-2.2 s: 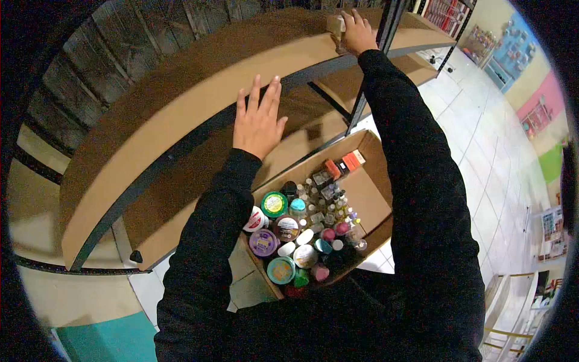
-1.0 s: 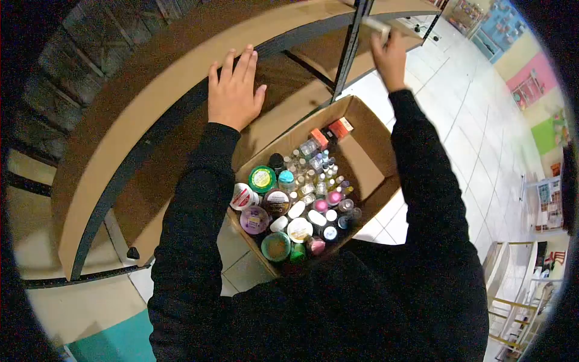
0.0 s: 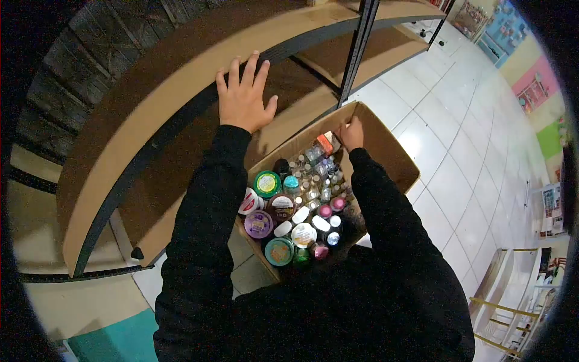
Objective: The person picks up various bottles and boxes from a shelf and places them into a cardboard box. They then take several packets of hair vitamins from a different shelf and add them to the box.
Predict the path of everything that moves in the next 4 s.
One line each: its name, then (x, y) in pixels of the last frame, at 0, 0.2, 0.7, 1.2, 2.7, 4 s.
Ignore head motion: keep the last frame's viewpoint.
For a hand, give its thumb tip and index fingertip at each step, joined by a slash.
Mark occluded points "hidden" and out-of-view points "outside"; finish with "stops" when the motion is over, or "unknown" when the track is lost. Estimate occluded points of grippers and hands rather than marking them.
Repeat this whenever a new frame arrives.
small beige cosmetic box: (317, 3) (317, 3) outside (318, 1) (336, 133) (348, 106)
left hand: (271, 95)/(266, 63) (273, 95)/(262, 68) (274, 92)/(260, 74) (275, 92)/(262, 74) (272, 174)/(263, 159) (293, 127)/(278, 104)
right hand: (340, 118)/(347, 117) (349, 55)/(359, 53) outside outside (333, 134)/(340, 134) (365, 123)/(370, 121)

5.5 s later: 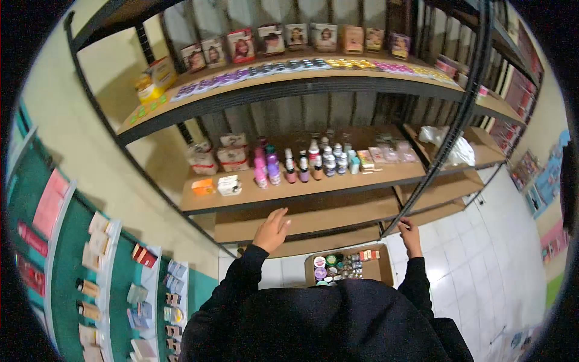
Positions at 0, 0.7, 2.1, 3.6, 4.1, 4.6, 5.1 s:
yellow display box of hair vitamins: (157, 80) (157, 80) (155, 80) (220, 89) (360, 190) (409, 244) (401, 259)
left hand: (288, 223)/(285, 209) (186, 154)/(173, 135) (159, 84)/(131, 81) (195, 122)/(164, 74) (325, 214)/(315, 157) (387, 259)/(387, 231) (382, 277)/(384, 259)
right hand: (398, 223)/(400, 218) (374, 198)/(375, 187) (348, 167)/(351, 154) (317, 132)/(322, 112) (391, 203)/(393, 196) (420, 256)/(422, 248) (406, 271)/(403, 267)

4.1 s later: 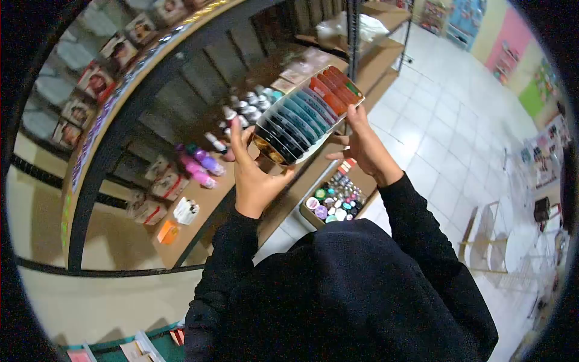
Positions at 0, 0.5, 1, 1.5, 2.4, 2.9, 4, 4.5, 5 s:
yellow display box of hair vitamins: (308, 115) (390, 131) (385, 149) (381, 159) (359, 171) (359, 172) (353, 171) stops
left hand: (292, 165)/(235, 118) (377, 160)/(359, 135) (380, 178)/(371, 161) (371, 178)/(370, 166) (349, 180)/(349, 174) (350, 179)/(348, 174) (351, 173)/(353, 168) (351, 143)/(351, 132) (307, 92)/(301, 76)
right hand: (352, 105)/(345, 97) (407, 137)/(401, 129) (398, 158)/(391, 155) (389, 169)/(386, 167) (363, 177)/(362, 175) (361, 178)/(361, 176) (362, 171)/(360, 174) (365, 131)/(362, 129) (348, 57)/(341, 53)

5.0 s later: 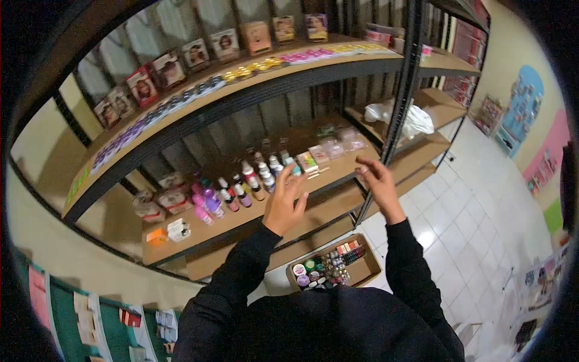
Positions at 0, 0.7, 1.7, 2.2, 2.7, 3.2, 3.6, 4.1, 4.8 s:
black hair vitamin packet: (185, 96) (185, 96) (185, 112) (187, 170) (184, 198) (187, 197) (191, 202) hidden hidden
black hair vitamin packet: (161, 110) (161, 110) (161, 110) (161, 110) (161, 110) (172, 117) (187, 164) (193, 191) (202, 199)
left hand: (304, 194)/(304, 176) (147, 146)/(137, 128) (164, 158)/(176, 149) (163, 180)/(171, 169) (171, 209)/(170, 196) (171, 206)/(172, 193) (153, 201)/(174, 184) (176, 200)/(177, 187) (181, 204)/(182, 191)
right hand: (362, 168)/(358, 160) (199, 112)/(199, 101) (192, 123)/(182, 120) (198, 199)/(189, 192) (147, 134)/(146, 114) (165, 131)/(156, 126) (181, 189)/(172, 188) (205, 210)/(186, 210) (189, 112)/(196, 87)

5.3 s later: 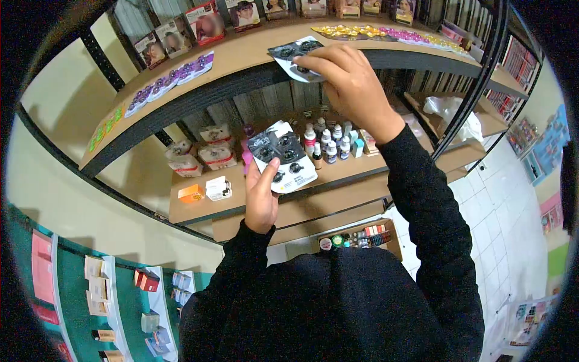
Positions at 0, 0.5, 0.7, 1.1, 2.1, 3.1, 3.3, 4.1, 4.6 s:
black hair vitamin packet: (299, 58) (316, 158) (333, 164) (383, 198) (376, 246) (355, 239) (357, 237) (390, 236) hidden
left hand: (274, 159)/(273, 145) (282, 157)/(308, 149) (319, 166)/(332, 162) (381, 200)/(379, 188) (356, 235)/(352, 235) (339, 237)/(338, 236) (342, 235)/(341, 235) (362, 183)/(356, 166) (208, 75)/(187, 54)
right hand: (324, 74)/(304, 62) (332, 181)/(318, 165) (349, 200)/(342, 177) (392, 196)/(385, 189) (380, 243)/(378, 242) (352, 236)/(351, 239) (356, 239)/(355, 242) (419, 158)/(417, 152) (337, 96)/(332, 76)

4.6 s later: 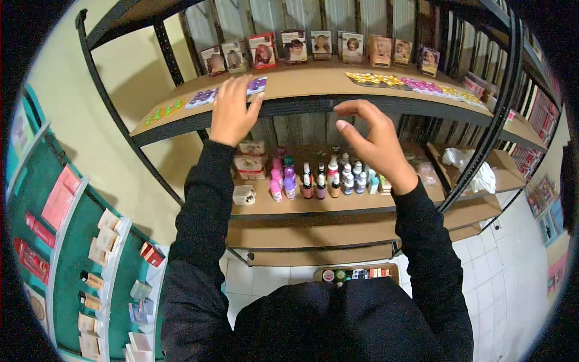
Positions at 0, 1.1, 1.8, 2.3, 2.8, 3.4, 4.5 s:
purple hair vitamin packet: (252, 86) (311, 129) (332, 149) (329, 156) hidden hidden hidden
purple hair vitamin packet: (228, 92) (228, 92) (234, 91) (250, 99) (328, 152) (337, 170) hidden
purple hair vitamin packet: (201, 98) (201, 98) (201, 98) (201, 98) (201, 98) (209, 95) (336, 177)
left hand: (262, 95)/(250, 76) (305, 152)/(318, 138) (242, 95)/(227, 85) (242, 115)/(252, 92) (337, 187)/(337, 157) (220, 88)/(209, 75) (336, 201)/(350, 185)
right hand: (343, 124)/(343, 111) (332, 126)/(312, 128) (347, 149)/(334, 146) (343, 155)/(331, 151) (349, 157)/(334, 156) (345, 172)/(337, 167) (352, 184)/(343, 176)

